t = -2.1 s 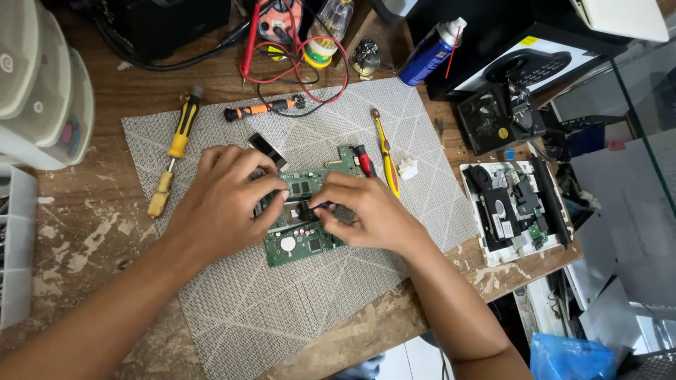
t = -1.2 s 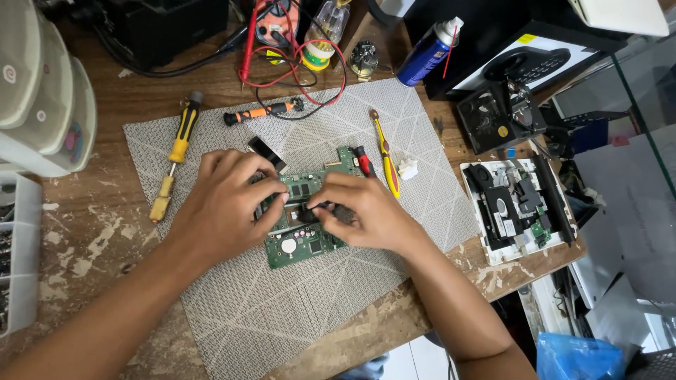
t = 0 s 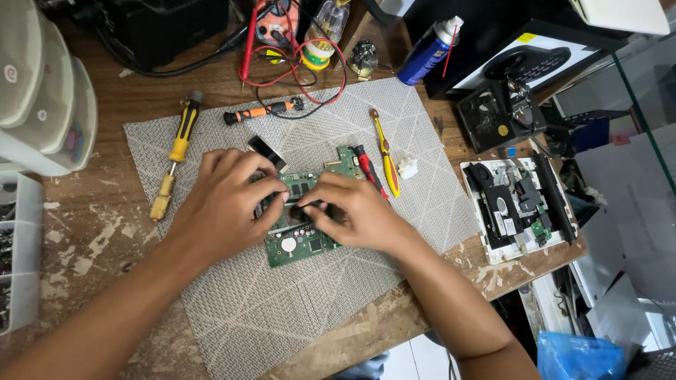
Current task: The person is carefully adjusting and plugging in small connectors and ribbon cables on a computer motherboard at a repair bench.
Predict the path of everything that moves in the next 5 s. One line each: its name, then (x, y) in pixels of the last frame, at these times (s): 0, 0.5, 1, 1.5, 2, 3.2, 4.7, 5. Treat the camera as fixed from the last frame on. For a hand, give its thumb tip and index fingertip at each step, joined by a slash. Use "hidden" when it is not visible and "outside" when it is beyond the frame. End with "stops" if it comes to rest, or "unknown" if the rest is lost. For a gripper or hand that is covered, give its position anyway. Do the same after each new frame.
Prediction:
small black flat hand tool: (309, 208) (306, 207) (298, 211) (296, 212) (298, 215) hidden (296, 217) (302, 211)
right hand: (307, 210)/(299, 206) (301, 211)/(293, 206) (304, 206)/(291, 210) (312, 203)/(285, 211) (324, 203)/(294, 213) (325, 213)/(291, 224) (317, 207)/(287, 216) (323, 202)/(289, 208)

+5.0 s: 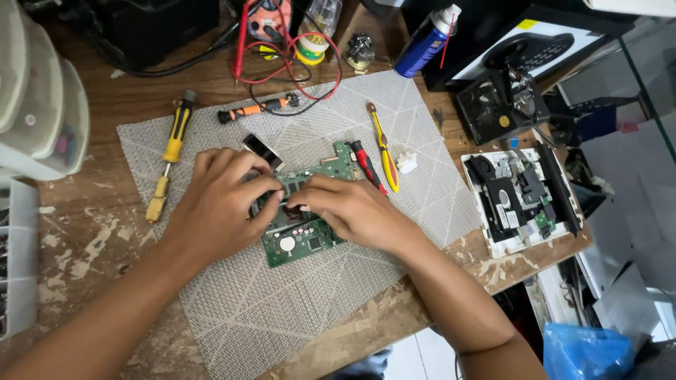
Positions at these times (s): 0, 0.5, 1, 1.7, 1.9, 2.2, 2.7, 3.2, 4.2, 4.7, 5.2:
small black and silver rectangular shield cover: (262, 151) (262, 151) (262, 151) (262, 151) (262, 151) (262, 151) (266, 161) (303, 187) (305, 187) (305, 189) (313, 193)
small black flat hand tool: (299, 209) (297, 212) (293, 215) (294, 217) (322, 196) (342, 166) (337, 179) (331, 193) (333, 195) (332, 187) (339, 179)
left hand: (275, 194)/(272, 192) (275, 195)/(273, 191) (276, 195)/(274, 191) (264, 173)/(251, 137) (276, 183)/(245, 136) (279, 190)/(243, 141) (283, 182)/(262, 127) (307, 215)/(298, 161) (305, 221)/(286, 163) (313, 220)/(292, 161) (313, 224)/(307, 178)
right hand: (320, 200)/(285, 206) (314, 200)/(282, 207) (305, 204)/(276, 209) (306, 210)/(280, 215) (311, 198)/(304, 196) (323, 169)/(318, 164) (321, 180)/(314, 177) (319, 194)/(310, 190) (322, 195)/(319, 193) (330, 188)/(324, 182) (337, 179)/(328, 176)

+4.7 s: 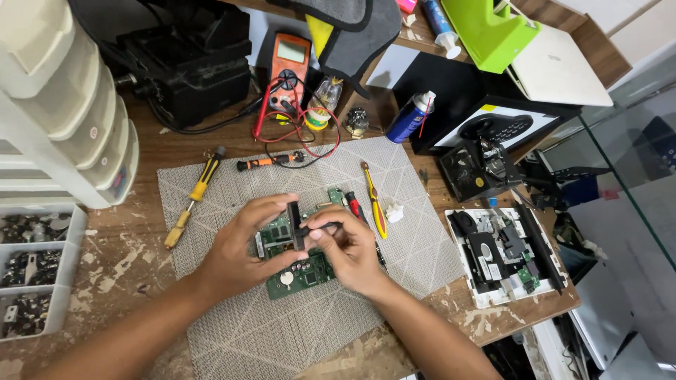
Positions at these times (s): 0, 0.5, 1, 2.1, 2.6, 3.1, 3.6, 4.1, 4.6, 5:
small black flat hand tool: (320, 228) (325, 221) (323, 224) (326, 215) (322, 217) (319, 218) (319, 223) (320, 222) (326, 214) (323, 222)
left hand: (301, 255)/(287, 203) (301, 258)/(297, 217) (303, 258)/(307, 222) (302, 263)/(301, 213) (299, 263)/(299, 210) (298, 259)/(300, 211) (294, 249)/(288, 201) (302, 255)/(291, 199) (301, 263)/(295, 205) (300, 261)/(295, 209)
right hand: (318, 229)/(313, 224) (323, 221)/(316, 218) (314, 225)/(309, 220) (326, 214)/(319, 208) (318, 219)/(315, 212) (314, 219)/(308, 212) (317, 221)/(308, 215) (315, 222)/(306, 216) (321, 214)/(314, 208) (316, 221)/(308, 216)

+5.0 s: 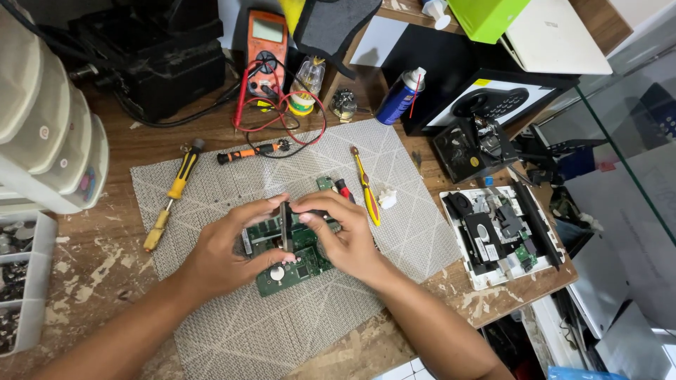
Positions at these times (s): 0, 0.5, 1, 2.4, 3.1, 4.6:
small black and silver rectangular shield cover: (286, 227) (281, 220) (288, 231) (288, 229) (284, 224) (276, 215)
small black flat hand tool: (311, 213) (309, 217) (312, 214) (325, 201) (310, 221) (308, 232)
left hand: (289, 255)/(280, 201) (288, 246)/(272, 193) (289, 260)/(282, 203) (286, 260)/(281, 206) (287, 253)/(279, 196) (279, 244)/(268, 187)
right hand: (303, 212)/(294, 208) (300, 220)/(289, 215) (301, 211)/(294, 207) (320, 204)/(312, 197) (297, 224)/(289, 218) (290, 234)/(286, 235)

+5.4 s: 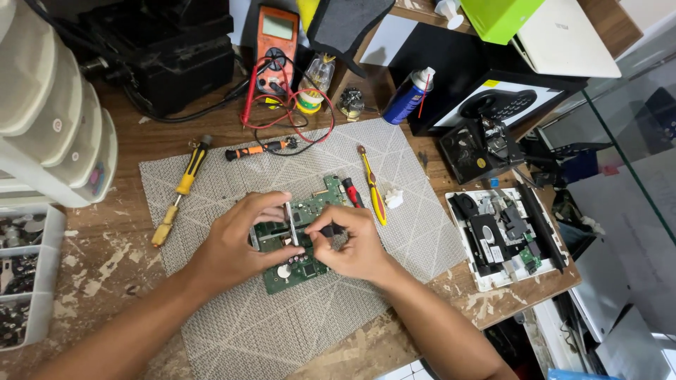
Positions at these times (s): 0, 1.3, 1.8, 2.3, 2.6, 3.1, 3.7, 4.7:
small black and silver rectangular shield cover: (292, 223) (287, 220) (285, 209) (288, 214) stops
small black flat hand tool: (323, 231) (317, 235) (326, 216) (316, 223) (314, 226) (320, 215) (314, 227) (317, 223)
left hand: (291, 251)/(288, 196) (290, 248)/(281, 188) (288, 235)/(270, 181) (295, 242)/(282, 191) (294, 238)/(280, 186) (293, 240)/(277, 183) (294, 239)/(281, 188) (295, 243)/(284, 190)
right hand: (313, 233)/(311, 237) (301, 234)/(295, 240) (322, 219)/(312, 219) (307, 223)/(294, 220) (304, 228)/(293, 225) (319, 217)/(307, 212) (306, 229)/(293, 225) (306, 223)/(294, 219)

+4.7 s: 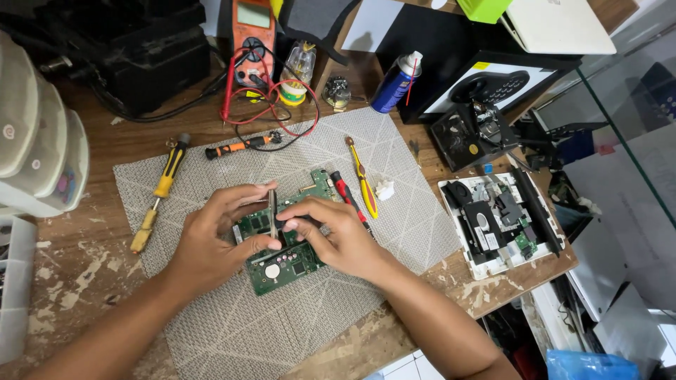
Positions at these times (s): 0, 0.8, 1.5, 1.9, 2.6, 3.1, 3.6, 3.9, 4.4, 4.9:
small black flat hand tool: (301, 221) (303, 216) (308, 209) (304, 214) (302, 213) (303, 207) (300, 215) (310, 200) (302, 205) (301, 213)
right hand: (290, 221)/(277, 217) (295, 217)/(281, 213) (297, 211)/(284, 205) (295, 215)/(282, 211) (293, 214)/(282, 208) (291, 209)/(285, 200) (291, 218)/(279, 211) (305, 203)/(293, 196) (292, 205)/(284, 199) (293, 214)/(282, 210)

